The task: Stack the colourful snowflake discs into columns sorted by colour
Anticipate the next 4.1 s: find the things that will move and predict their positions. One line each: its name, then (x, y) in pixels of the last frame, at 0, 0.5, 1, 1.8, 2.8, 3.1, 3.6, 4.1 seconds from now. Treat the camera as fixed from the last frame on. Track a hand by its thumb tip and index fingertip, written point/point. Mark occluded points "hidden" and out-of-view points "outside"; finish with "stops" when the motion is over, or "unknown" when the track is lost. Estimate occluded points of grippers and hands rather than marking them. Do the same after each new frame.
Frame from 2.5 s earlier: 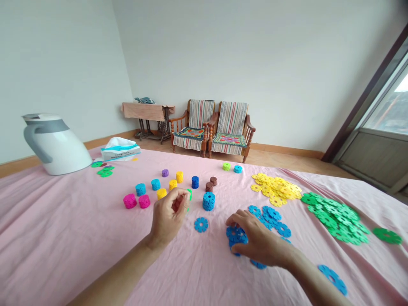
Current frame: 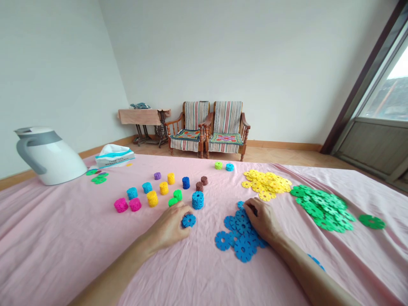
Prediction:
small blue snowflake disc: (223, 241) (223, 241) (222, 240) (189, 216) (190, 219) stops
left hand: (186, 227)/(195, 219) (192, 220)/(199, 214) (224, 251)/(227, 238) (187, 220)/(194, 214) (185, 226)/(200, 215) (184, 226)/(199, 218) stops
right hand: (247, 205)/(244, 210) (255, 199)/(253, 204) (252, 203)/(251, 209) stops

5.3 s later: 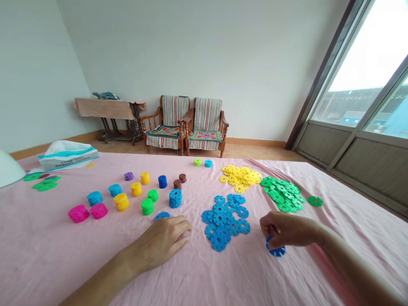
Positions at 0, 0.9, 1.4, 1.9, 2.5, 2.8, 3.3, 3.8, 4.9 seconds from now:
small blue snowflake disc: hidden (200, 230) (200, 230) (198, 237) (192, 246) (188, 248) (160, 218) stops
large blue snowflake disc: (275, 246) (221, 202) hidden hidden hidden hidden hidden hidden hidden
left hand: (188, 234)/(189, 239) (188, 245)/(194, 240) (200, 243)/(205, 226) (199, 246)/(202, 231) (192, 257)/(196, 240) (187, 258)/(193, 242) (160, 222)/(166, 214) (160, 224)/(168, 216) (158, 216)/(172, 216)
right hand: (276, 246)/(270, 239) (228, 200)/(224, 197) (219, 200)/(213, 198) (223, 199)/(218, 200) (223, 200)/(218, 202) (223, 201)/(218, 202) (223, 201)/(218, 203) (222, 201)/(218, 203) (186, 185)/(179, 192)

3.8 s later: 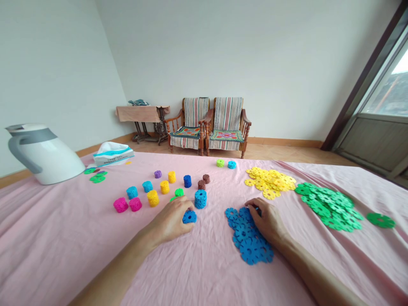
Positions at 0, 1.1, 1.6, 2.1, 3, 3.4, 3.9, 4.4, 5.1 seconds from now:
small blue snowflake disc: hidden hidden hidden hidden (249, 253) (249, 253) (253, 257) (250, 256) (191, 216)
left hand: (188, 222)/(195, 216) (186, 215)/(199, 216) (187, 215)/(198, 216) (187, 214)/(199, 216) (232, 253)/(238, 244) (261, 280)/(260, 252) (253, 272)/(257, 252) (249, 270)/(252, 250) (188, 220)/(195, 213)
right hand: (251, 206)/(246, 207) (212, 186)/(204, 192) (212, 188)/(201, 198) (210, 190)/(202, 201) (274, 186)/(263, 195) (269, 188)/(260, 196) (265, 188)/(260, 198) (264, 190)/(259, 198) (262, 194)/(260, 200)

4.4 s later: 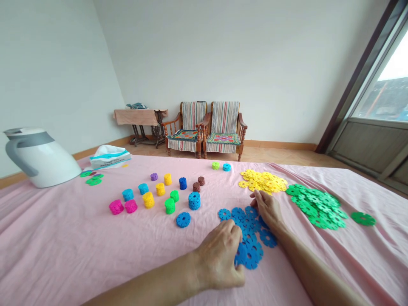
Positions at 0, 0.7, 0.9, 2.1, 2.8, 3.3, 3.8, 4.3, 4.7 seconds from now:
small blue snowflake disc: (240, 254) (185, 217) (185, 218) (184, 219) (186, 219) (186, 219) (185, 219) (183, 215) (183, 215)
left hand: (238, 267)/(242, 248) (182, 220)/(189, 214) (182, 220)/(189, 215) (184, 224)/(193, 213) (184, 225)/(197, 214) (185, 224)/(195, 218) (184, 225)/(193, 211) (220, 222)/(230, 216) (224, 222)/(228, 214)

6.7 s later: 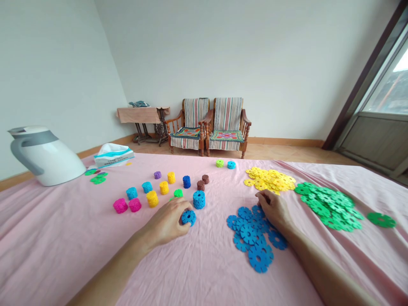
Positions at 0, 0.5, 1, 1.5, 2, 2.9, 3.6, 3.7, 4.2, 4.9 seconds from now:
small blue snowflake disc: hidden (248, 233) (249, 232) (205, 213) (189, 215) (191, 217) (191, 217) (191, 217) hidden hidden
small blue snowflake disc: hidden hidden hidden (243, 227) (243, 227) (243, 227) (244, 227) (243, 228) (202, 210) (189, 215)
left hand: (186, 221)/(195, 215) (223, 237)/(232, 230) (249, 245)/(253, 231) (203, 221)/(209, 211) (187, 221)/(192, 214) (202, 224)/(207, 215) (246, 240)/(248, 227) (246, 240)/(247, 226) (201, 218)/(203, 209) (188, 220)/(190, 214)

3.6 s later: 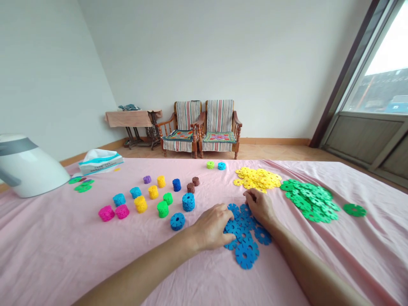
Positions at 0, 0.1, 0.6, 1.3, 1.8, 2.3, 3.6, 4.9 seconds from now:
small blue snowflake disc: (231, 227) (230, 227) (190, 213) (178, 219) (177, 219) (177, 219) hidden hidden
small blue snowflake disc: hidden hidden (228, 229) (228, 229) (228, 229) (228, 228) (176, 216) (177, 219)
left hand: (233, 239)/(235, 226) (233, 239)/(234, 226) (188, 221)/(191, 211) (176, 224)/(178, 218) (199, 233)/(204, 226) (227, 238)/(232, 228) (173, 223)/(180, 214) (174, 224)/(180, 218)

